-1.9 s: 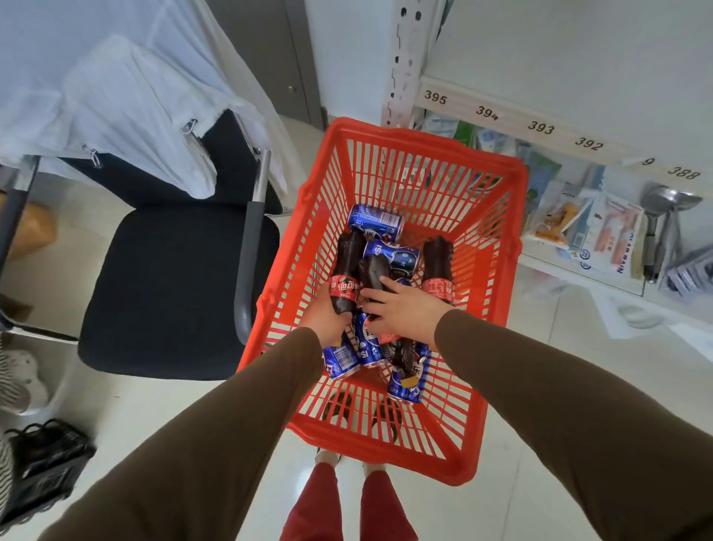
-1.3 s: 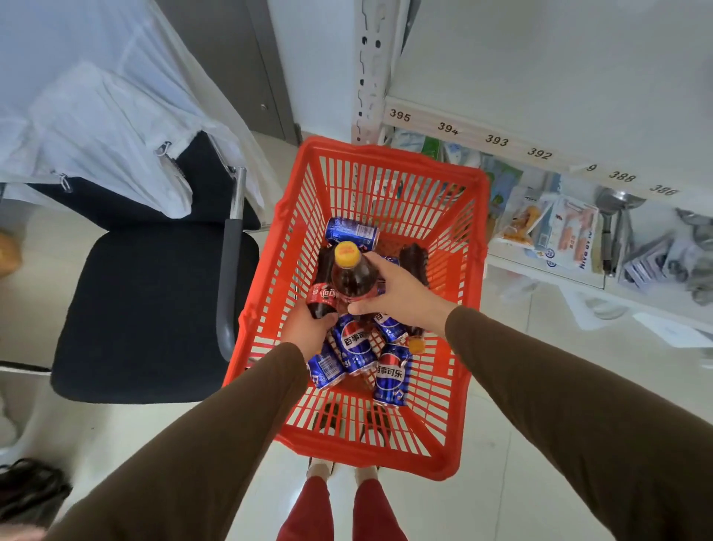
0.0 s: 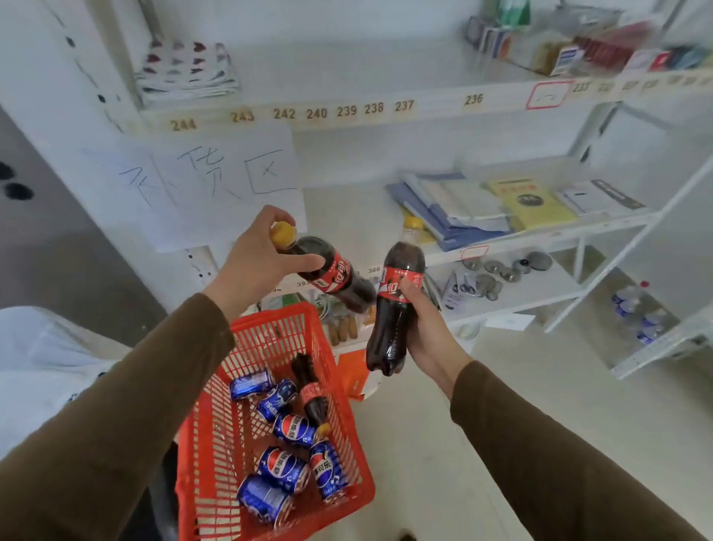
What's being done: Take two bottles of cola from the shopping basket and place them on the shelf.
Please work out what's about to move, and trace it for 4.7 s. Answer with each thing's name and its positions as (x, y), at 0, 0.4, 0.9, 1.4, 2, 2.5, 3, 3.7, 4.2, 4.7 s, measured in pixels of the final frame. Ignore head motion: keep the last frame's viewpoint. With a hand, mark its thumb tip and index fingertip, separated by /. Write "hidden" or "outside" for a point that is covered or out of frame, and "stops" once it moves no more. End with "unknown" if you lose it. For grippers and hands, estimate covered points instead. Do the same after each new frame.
cola bottle with yellow cap: (329, 271) (571, 305) outside outside outside outside outside outside outside outside
cola bottle with yellow cap: (396, 303) (638, 360) outside outside outside outside outside outside outside outside
left hand: (322, 260)/(295, 226) (596, 269)/(577, 247) outside outside outside outside outside outside outside outside
right hand: (394, 285)/(384, 287) (661, 343)/(597, 337) outside outside outside outside outside outside outside outside

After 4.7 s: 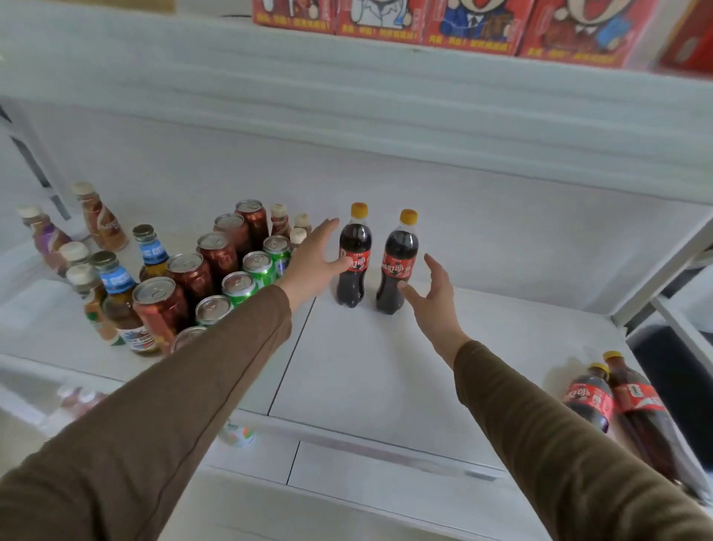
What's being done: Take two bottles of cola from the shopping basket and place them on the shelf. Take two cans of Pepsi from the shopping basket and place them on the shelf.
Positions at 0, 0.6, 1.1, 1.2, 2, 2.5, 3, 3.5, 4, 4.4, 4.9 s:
left hand: (350, 260)/(336, 221) (272, 479)/(236, 410) unknown
right hand: (403, 283)/(427, 257) (319, 440)/(323, 381) unknown

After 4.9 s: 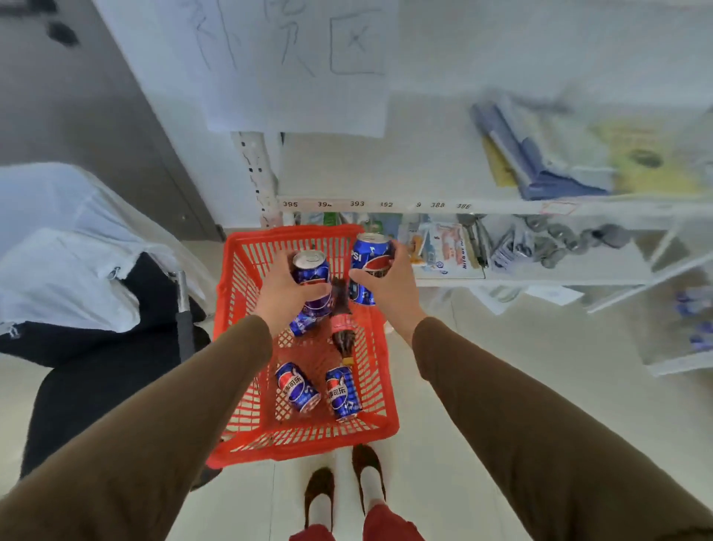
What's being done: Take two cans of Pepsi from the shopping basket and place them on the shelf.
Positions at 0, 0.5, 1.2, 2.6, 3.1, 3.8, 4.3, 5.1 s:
blue Pepsi can: (313, 281) (632, 300) outside hidden hidden hidden hidden hidden
blue Pepsi can: (370, 269) outside hidden hidden hidden hidden hidden hidden
left hand: (330, 290)/(306, 260) (618, 306)/(626, 250) outside unknown
right hand: (350, 272)/(381, 244) (675, 322)/outside unknown

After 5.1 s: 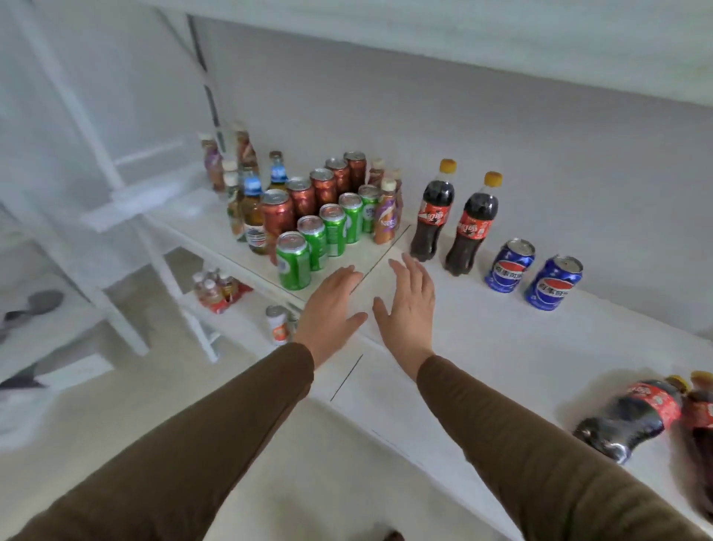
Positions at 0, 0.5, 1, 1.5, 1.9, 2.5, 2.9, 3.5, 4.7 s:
left hand: (365, 313)/(359, 275) outside outside unknown
right hand: (379, 300)/(393, 264) outside outside unknown

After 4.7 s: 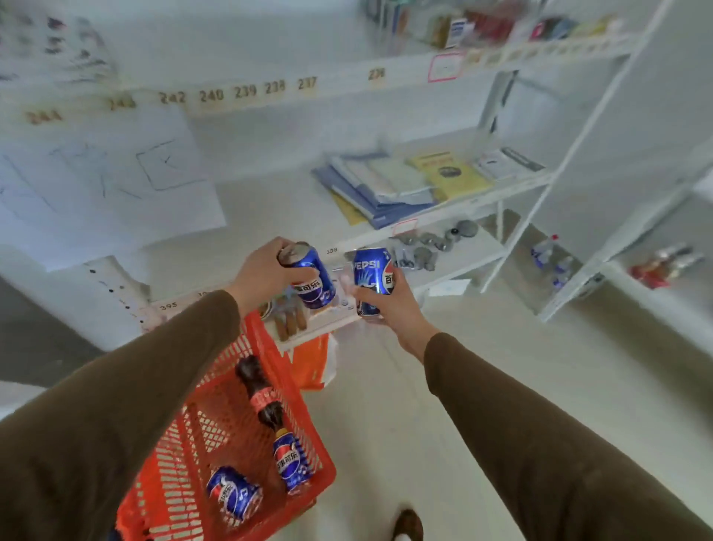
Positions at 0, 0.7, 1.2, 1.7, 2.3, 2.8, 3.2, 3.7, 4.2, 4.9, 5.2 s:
blue Pepsi can: (308, 276) outside outside outside outside outside outside outside outside hidden hidden
blue Pepsi can: (373, 281) outside outside outside outside outside outside outside outside hidden hidden
left hand: (313, 275)/(300, 256) outside outside outside outside outside outside outside outside outside (648, 378)/(607, 350)
right hand: (350, 292)/(373, 270) outside outside outside outside outside outside outside outside outside (656, 349)/(637, 314)

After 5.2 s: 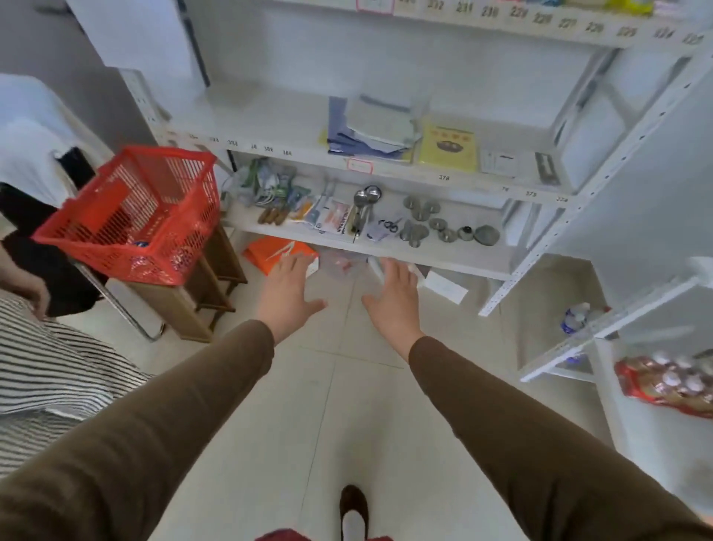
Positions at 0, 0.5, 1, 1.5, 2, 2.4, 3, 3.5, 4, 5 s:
blue Pepsi can: hidden (141, 254) (141, 254) (141, 254) (145, 257) (150, 255) (144, 156) (274, 160) (543, 403) hidden
blue Pepsi can: hidden hidden (163, 257) (163, 257) (172, 255) (174, 261) (147, 149) (253, 163) (579, 517) hidden
left hand: (327, 302)/(309, 258) (194, 231)/(179, 198) (121, 200)/(109, 178) (129, 230)/(120, 220) (150, 258)/(137, 264) (159, 256)/(153, 261) (148, 164)/(151, 156) (264, 182)/(283, 152) (517, 448)/(568, 389) unknown
right hand: (366, 298)/(381, 267) (225, 215)/(231, 190) (140, 180)/(150, 162) (141, 222)/(165, 222) (164, 259)/(191, 260) (160, 263)/(193, 263) (140, 152)/(174, 153) (257, 171)/(284, 157) (546, 469)/outside unknown

